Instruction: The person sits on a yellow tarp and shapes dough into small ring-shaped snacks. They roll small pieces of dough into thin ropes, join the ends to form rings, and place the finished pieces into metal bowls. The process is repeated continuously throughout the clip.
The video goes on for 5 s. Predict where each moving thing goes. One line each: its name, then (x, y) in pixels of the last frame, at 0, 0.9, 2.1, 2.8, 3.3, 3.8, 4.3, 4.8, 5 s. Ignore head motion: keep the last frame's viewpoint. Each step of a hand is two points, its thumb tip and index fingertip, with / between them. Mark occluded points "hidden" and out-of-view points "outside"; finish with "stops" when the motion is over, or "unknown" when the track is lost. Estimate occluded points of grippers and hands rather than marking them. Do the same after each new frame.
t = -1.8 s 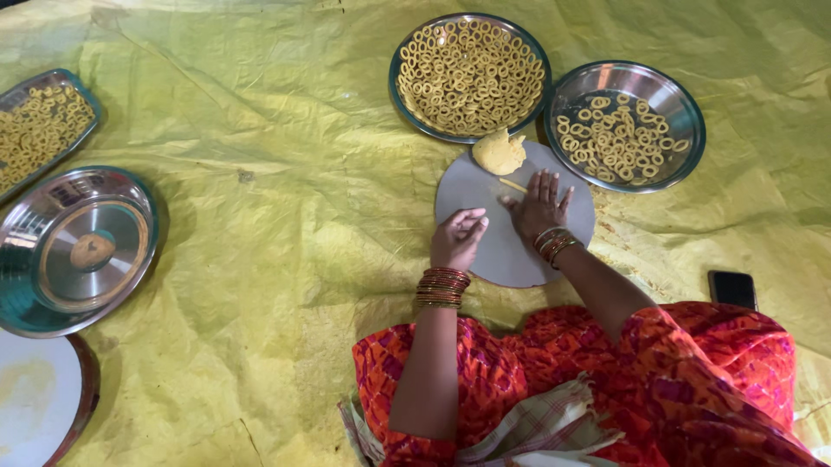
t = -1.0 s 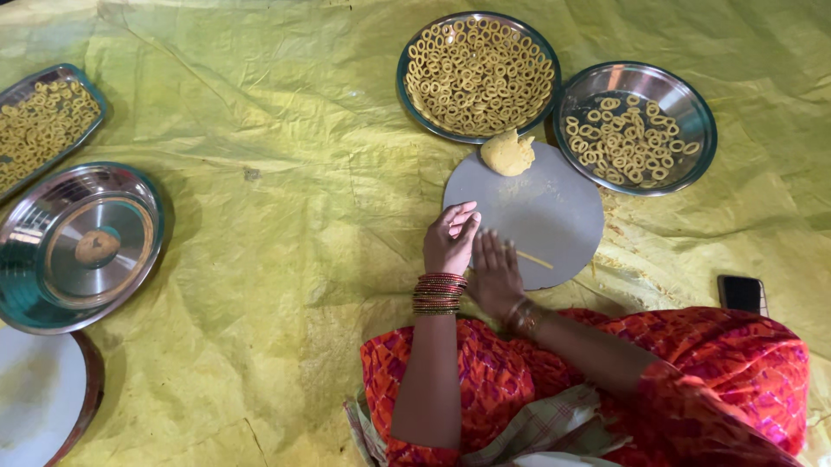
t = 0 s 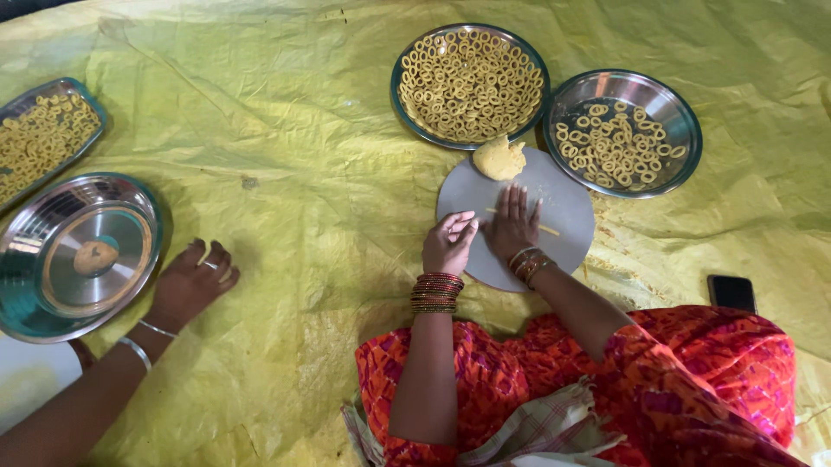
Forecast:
thin yellow dough rope: (523, 222) (523, 236) (526, 241) (530, 242) (536, 235) (539, 210) (538, 209) (537, 234) (544, 208)
left hand: (475, 222)/(472, 213) (484, 225)/(478, 217) (484, 228)/(480, 221) (491, 234)/(484, 227) stops
right hand: (481, 224)/(506, 188) (478, 266)/(498, 225) (500, 285)/(525, 242) (516, 281)/(537, 239) (523, 271)/(547, 230) (531, 221)/(562, 187) (532, 219)/(564, 184) (538, 265)/(560, 225) (544, 215)/(575, 183)

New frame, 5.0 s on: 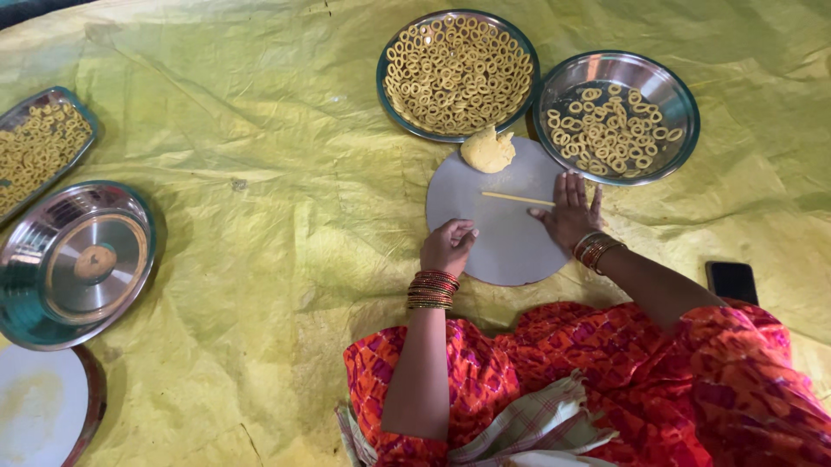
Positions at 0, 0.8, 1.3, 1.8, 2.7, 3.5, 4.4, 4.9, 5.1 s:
thin yellow dough rope: (530, 200) (530, 196) (519, 202) (509, 221) (505, 210) (505, 215) (506, 237) stops
left hand: (478, 230)/(471, 224) (472, 223)/(467, 216) (473, 218)/(469, 212) (449, 212)/(443, 203) (461, 213)/(456, 206) (453, 211)/(449, 205) stops
right hand: (529, 207)/(561, 173) (489, 207)/(501, 176) (482, 210)/(483, 205) (465, 271)/(467, 226) (454, 231)/(460, 195) (457, 245)/(463, 206) (459, 291)/(468, 245) (456, 277)/(470, 231) (460, 279)/(468, 235)

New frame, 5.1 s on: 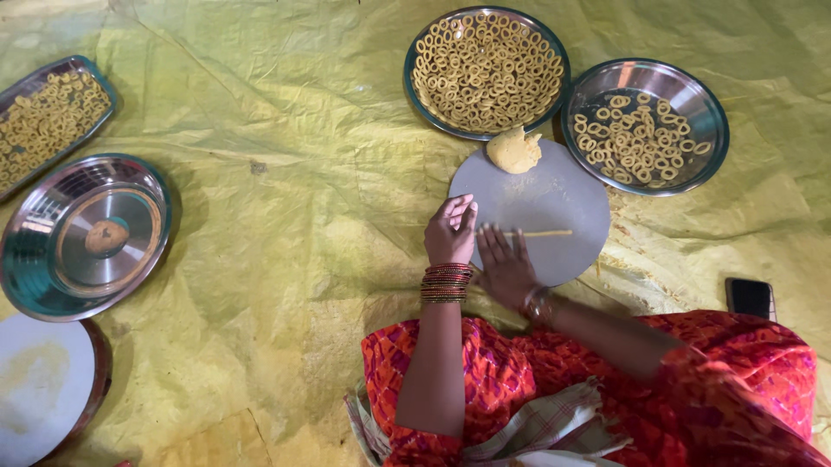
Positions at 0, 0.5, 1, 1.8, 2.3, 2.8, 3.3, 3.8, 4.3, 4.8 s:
thin yellow dough rope: (522, 233) (521, 229) (523, 222) (523, 241) (523, 227) (523, 228) (525, 248) (526, 245) (521, 215) (527, 217)
left hand: (474, 206)/(468, 198) (473, 207)/(468, 200) (472, 206)/(467, 199) (471, 202)/(469, 196) (469, 203)/(466, 197) (471, 205)/(467, 198) (474, 205)/(471, 199) (474, 210)/(472, 204) (487, 229)/(479, 223) (487, 240)/(481, 231)
right hand: (473, 276)/(483, 233) (483, 274)/(501, 228) (484, 258)/(503, 215) (469, 290)/(475, 247) (473, 249)/(494, 207) (485, 239)/(506, 198) (500, 290)/(514, 244) (516, 284)/(531, 239) (505, 227)/(531, 187) (516, 228)/(539, 187)

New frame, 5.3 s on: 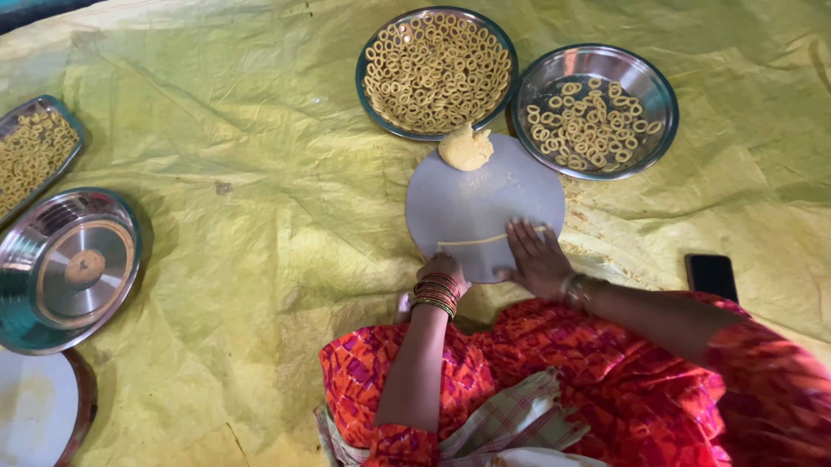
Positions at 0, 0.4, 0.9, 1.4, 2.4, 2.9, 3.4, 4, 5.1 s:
thin yellow dough rope: (495, 239) (497, 216) (494, 216) (498, 210) (501, 198) (503, 201) (505, 224) (505, 230) (508, 231)
left hand: (467, 282)/(449, 258) (464, 281)/(444, 254) (460, 287)/(443, 263) (452, 283)/(439, 256) (468, 278)/(457, 271) (461, 277)/(450, 270) (465, 281)/(453, 272) stops
right hand: (500, 272)/(512, 226) (505, 237)/(517, 191) (501, 234)/(515, 188) (503, 223)/(520, 179) (519, 222)/(537, 182) (524, 238)/(539, 194) (531, 245)/(550, 203) (546, 254)/(564, 201) (550, 258)/(563, 205)

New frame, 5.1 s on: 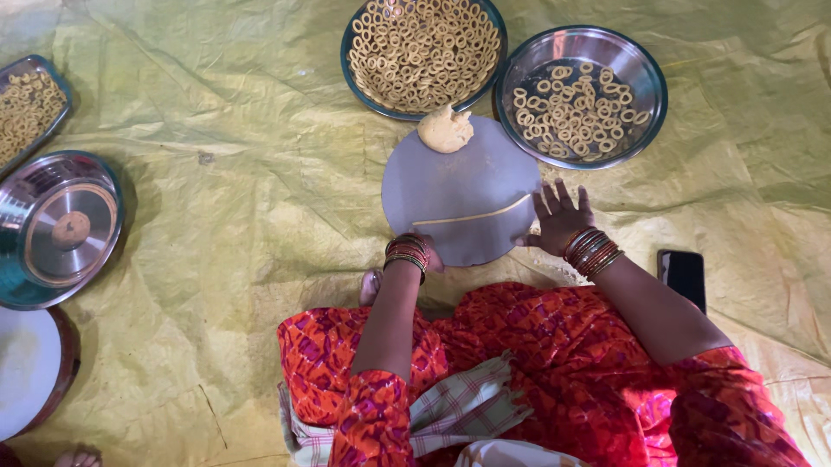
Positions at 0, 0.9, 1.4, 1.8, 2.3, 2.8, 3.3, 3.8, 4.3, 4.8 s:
thin yellow dough rope: (476, 217) (473, 214) (471, 213) (474, 213) (477, 206) (480, 197) (476, 195) (478, 206) (476, 208) (476, 197)
left hand: (439, 270)/(425, 256) (442, 271)/(427, 253) (447, 272)/(428, 247) (448, 272)/(429, 242) (452, 271)/(433, 234) unknown
right hand: (515, 245)/(534, 192) (497, 238)/(513, 191) (483, 245)/(488, 197) (483, 246)/(493, 197) (478, 245)/(490, 198) (479, 231)/(493, 186) (471, 223)/(486, 178) (459, 249)/(470, 202) (458, 259)/(468, 210) (439, 230)/(452, 184)

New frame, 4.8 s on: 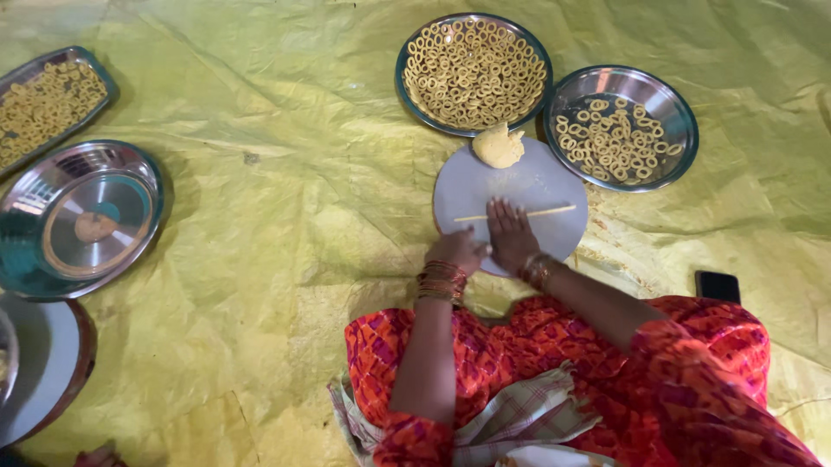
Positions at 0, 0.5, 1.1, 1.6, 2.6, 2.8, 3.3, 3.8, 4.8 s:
thin yellow dough rope: (515, 215) (515, 205) (521, 201) (516, 231) (505, 247) (499, 247) (508, 248) stops
left hand: (489, 252)/(476, 230) (441, 199)/(434, 188) (428, 193)/(425, 186) (426, 191)/(425, 185) (444, 243)/(449, 227) (444, 240)/(446, 241) (460, 233)/(459, 229) (460, 233)/(466, 219) (464, 240)/(464, 233)
right hand: (476, 244)/(491, 202) (475, 221)/(500, 184) (490, 209)/(520, 178) (469, 281)/(479, 233) (499, 257)/(493, 232) (496, 253)/(491, 237) (478, 254)/(479, 241) (479, 249)/(474, 242) (485, 236)/(482, 231)

